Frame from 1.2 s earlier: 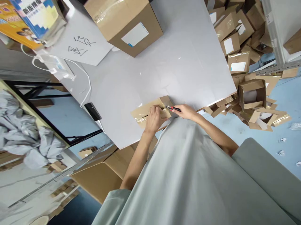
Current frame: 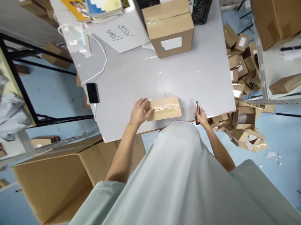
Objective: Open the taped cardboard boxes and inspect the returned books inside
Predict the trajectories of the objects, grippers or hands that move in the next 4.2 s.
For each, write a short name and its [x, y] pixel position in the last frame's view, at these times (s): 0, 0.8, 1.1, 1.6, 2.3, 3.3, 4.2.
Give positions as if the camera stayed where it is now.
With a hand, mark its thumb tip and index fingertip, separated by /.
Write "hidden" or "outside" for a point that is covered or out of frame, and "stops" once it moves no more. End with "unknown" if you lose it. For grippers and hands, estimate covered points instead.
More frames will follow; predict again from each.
small flat cardboard box: [163, 108] [147, 111] [148, 109] [150, 108] [150, 109] [152, 111] [150, 108]
red and black utility knife: [198, 113] [122, 96] [170, 103] [176, 107] [176, 105] [190, 109] [191, 109]
left hand: [154, 109]/[150, 100] [160, 122]/[161, 123] [157, 110]/[157, 97] [158, 109]/[156, 98] [159, 109]/[157, 100] [156, 104]/[157, 98] [132, 104]/[135, 105]
right hand: [193, 108]/[194, 110] [130, 91]/[133, 90] [170, 98]/[171, 99] [170, 108]/[168, 107] [169, 107]/[166, 104] [187, 111]/[185, 110] [165, 118]/[162, 112]

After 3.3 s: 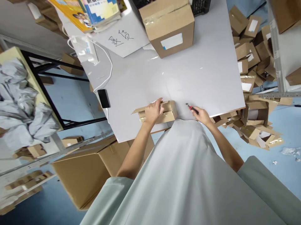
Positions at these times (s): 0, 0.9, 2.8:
small flat cardboard box: [157, 112] [154, 110] [163, 104]
left hand: [161, 106]/[161, 99] [137, 107]/[141, 108] [142, 113]/[134, 105]
right hand: [191, 111]/[190, 109] [170, 119]/[167, 113] [185, 99]/[185, 95]

